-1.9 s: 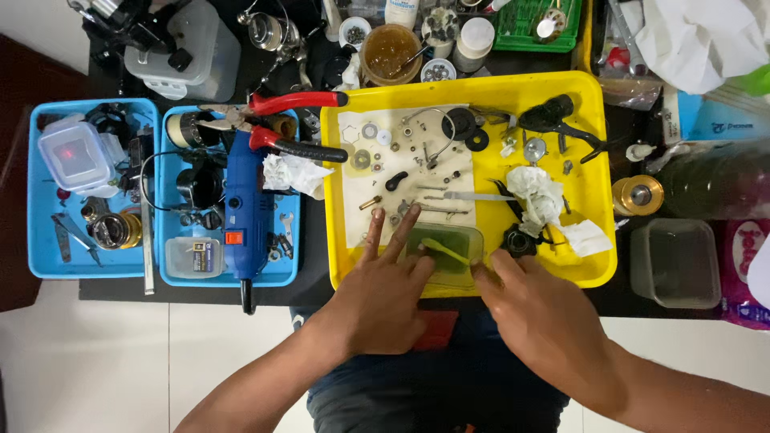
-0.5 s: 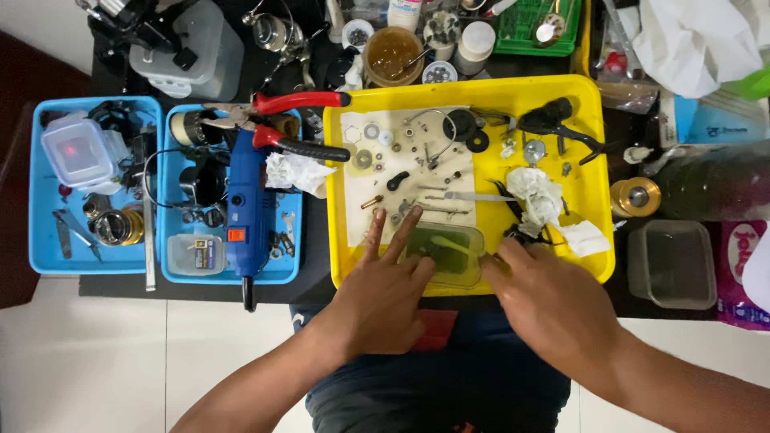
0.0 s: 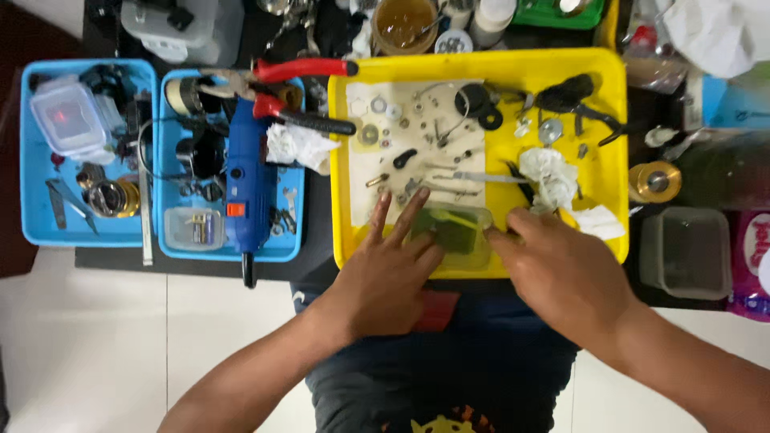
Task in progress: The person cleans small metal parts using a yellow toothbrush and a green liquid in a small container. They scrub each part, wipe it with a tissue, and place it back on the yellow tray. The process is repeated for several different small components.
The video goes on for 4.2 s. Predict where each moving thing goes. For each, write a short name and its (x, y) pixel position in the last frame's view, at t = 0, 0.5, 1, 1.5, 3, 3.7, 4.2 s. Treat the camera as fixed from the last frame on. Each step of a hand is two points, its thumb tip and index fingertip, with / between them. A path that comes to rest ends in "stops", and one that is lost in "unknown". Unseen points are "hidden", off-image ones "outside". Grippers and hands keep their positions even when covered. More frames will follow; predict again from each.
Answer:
yellow toothbrush: (484, 229) (484, 244) (476, 233) (492, 232) (481, 233) (491, 232) (515, 235)
left hand: (443, 281)/(433, 260) (423, 285)/(433, 255) (427, 293)/(437, 254) (425, 290)/(440, 250) (446, 301)/(446, 247) (429, 289)/(447, 242) (442, 264)/(446, 229)
right hand: (515, 256)/(493, 235) (519, 274)/(496, 249) (509, 259)/(486, 238) (525, 262)/(503, 233) (515, 260)/(493, 239) (526, 262)/(501, 234) (544, 262)/(524, 239)

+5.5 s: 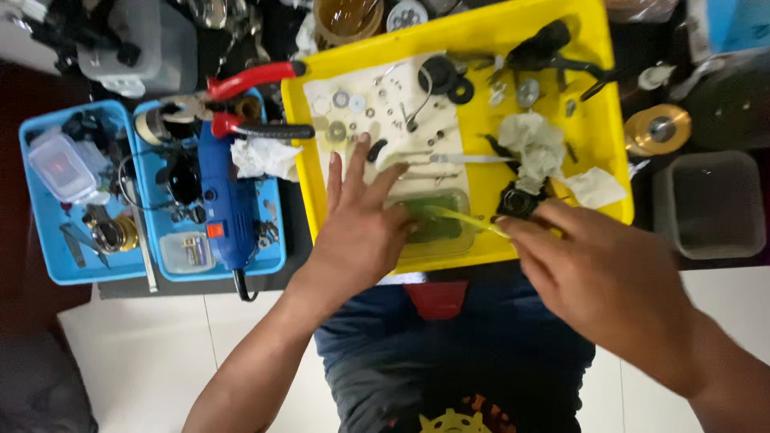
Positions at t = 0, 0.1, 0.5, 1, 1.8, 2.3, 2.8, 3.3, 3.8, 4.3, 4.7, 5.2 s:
yellow toothbrush: (491, 227) (493, 228) (472, 242) (478, 245) (481, 228) (478, 239) (483, 227) (507, 220) (507, 223) (506, 220) (489, 235) (467, 247)
left hand: (415, 227)/(402, 227) (402, 225)/(394, 232) (396, 219)/(398, 220) (397, 225)/(398, 226) (396, 226)/(400, 228) (400, 220)/(404, 227) (396, 223)/(397, 233) (405, 215)/(389, 240) (412, 208)/(408, 216) (411, 205)/(407, 210) (400, 221)/(383, 247) (397, 227)/(393, 224)
right hand: (519, 246)/(502, 220) (524, 243)/(506, 223) (504, 249)/(482, 236) (511, 254)/(490, 239) (521, 235)/(490, 222) (510, 243)/(481, 232) (525, 233)/(494, 220) (552, 241)/(525, 213) (550, 237)/(528, 219) (543, 237)/(520, 213) (505, 246)/(498, 233) (539, 186)/(544, 168)

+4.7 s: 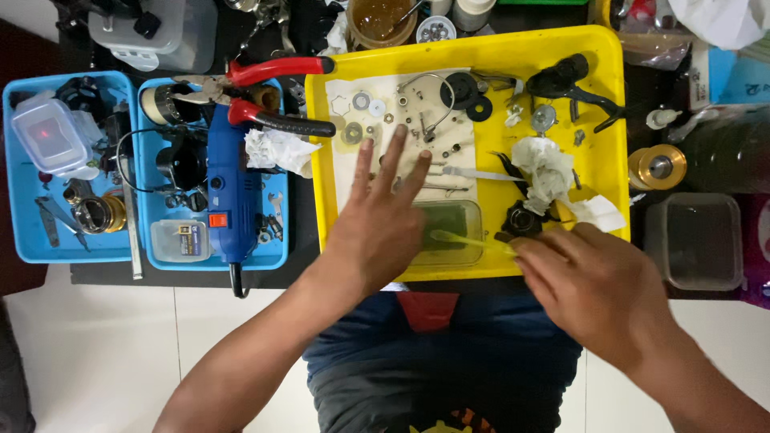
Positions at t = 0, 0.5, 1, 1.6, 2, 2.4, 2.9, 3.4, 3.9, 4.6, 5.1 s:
yellow toothbrush: (500, 247) (479, 256) stops
small round metal gear: hidden (416, 224) (410, 219) (414, 225) (419, 221) (427, 217) (432, 218) (432, 231) (433, 231) (424, 227) (421, 218)
left hand: (413, 226)/(393, 250) (414, 230)/(410, 228) (400, 226)/(401, 221) (402, 228)/(406, 225) (406, 224)/(408, 220) (415, 224)/(414, 222) (419, 224)/(419, 226) (428, 235)/(429, 231) (421, 232)/(419, 235) (426, 232)/(422, 233) (414, 219)/(415, 215)
right hand: (519, 258)/(514, 245) (559, 204)/(565, 187) (527, 189)/(518, 169) (516, 232)/(515, 233) (519, 225)/(522, 212) (443, 228)/(453, 227) (445, 214)/(439, 221) (439, 231)/(446, 234) (436, 232)/(441, 237) (427, 223)/(444, 228) (429, 218)/(432, 218)

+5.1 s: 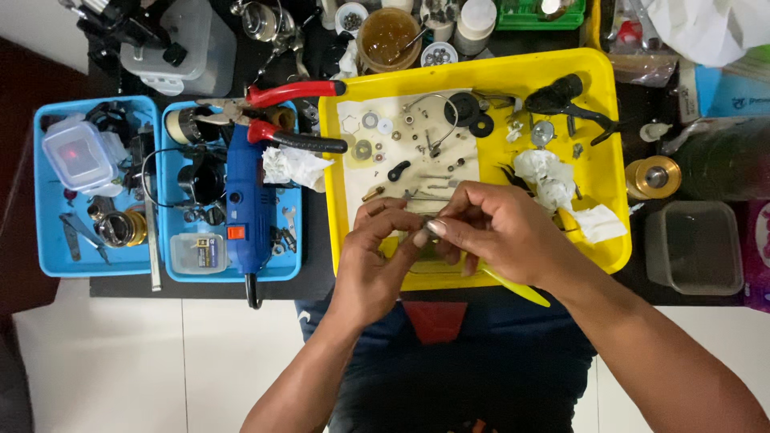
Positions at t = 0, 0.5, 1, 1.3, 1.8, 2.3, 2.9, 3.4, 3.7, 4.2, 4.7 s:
small round metal gear: (428, 231) (422, 216) (427, 225) (427, 231) (428, 239) (432, 240) (433, 236) (434, 224) (429, 223) (427, 231) (428, 236)
right hand: (436, 231)/(439, 231) (460, 216)/(454, 213) (434, 228)/(441, 232) (437, 235)/(437, 224) (433, 233)/(444, 238) (441, 242)/(446, 243) (443, 238)/(440, 237) (450, 237)/(451, 243) (437, 236)/(437, 246) (440, 232)/(446, 242) (442, 243)/(448, 251)

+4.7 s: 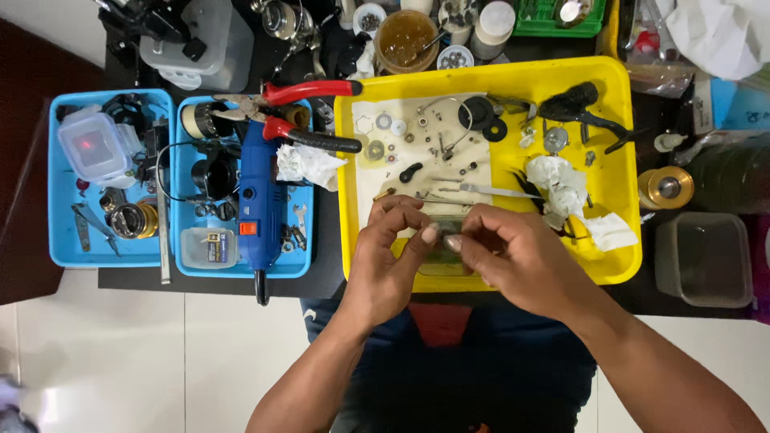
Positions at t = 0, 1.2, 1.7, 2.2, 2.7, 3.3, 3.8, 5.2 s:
small round metal gear: (442, 238) (445, 233) (451, 231) (449, 242) (452, 240) (451, 240) (450, 240) (457, 238)
left hand: (430, 226)/(428, 236) (439, 233)/(437, 227) (448, 236)/(448, 220) (440, 247)/(445, 230) (442, 247)/(446, 226) stops
right hand: (456, 245)/(461, 253) (453, 243)/(450, 243) (458, 238)/(456, 242) (461, 249)/(454, 254) (464, 237)/(450, 247) (462, 239)/(456, 251) (460, 230)/(452, 252) (456, 246)/(462, 260)

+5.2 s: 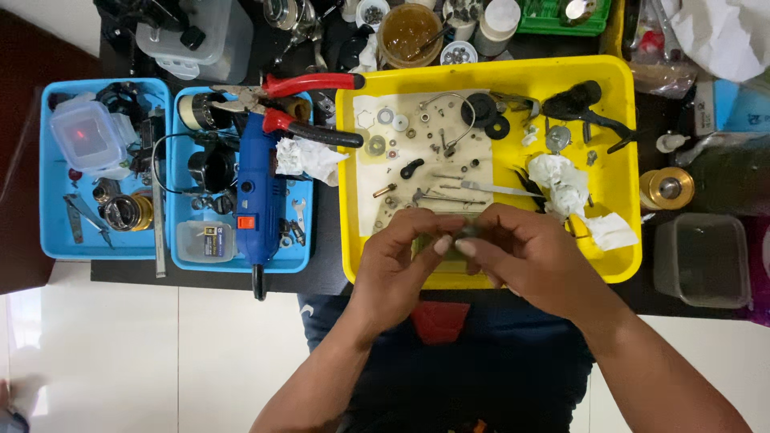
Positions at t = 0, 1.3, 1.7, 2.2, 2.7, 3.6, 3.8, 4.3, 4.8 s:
small round metal gear: (463, 235) (463, 252) (466, 256) (450, 240) (434, 234) hidden hidden hidden hidden
left hand: (448, 238)/(457, 219) (455, 249)/(453, 240) (457, 255)/(461, 252) (441, 240)/(444, 228) (440, 246)/(441, 238) (430, 253)/(441, 248) (431, 260)/(441, 258) (441, 249)/(443, 229) (445, 182)/(446, 170)
right hand: (461, 243)/(468, 257) (468, 236)/(476, 249) (468, 244)/(480, 269) (475, 247)/(466, 253) (514, 232)/(509, 226) (534, 217)/(537, 206) (529, 218)/(530, 202) (521, 235)/(525, 213) (484, 143)/(489, 134)

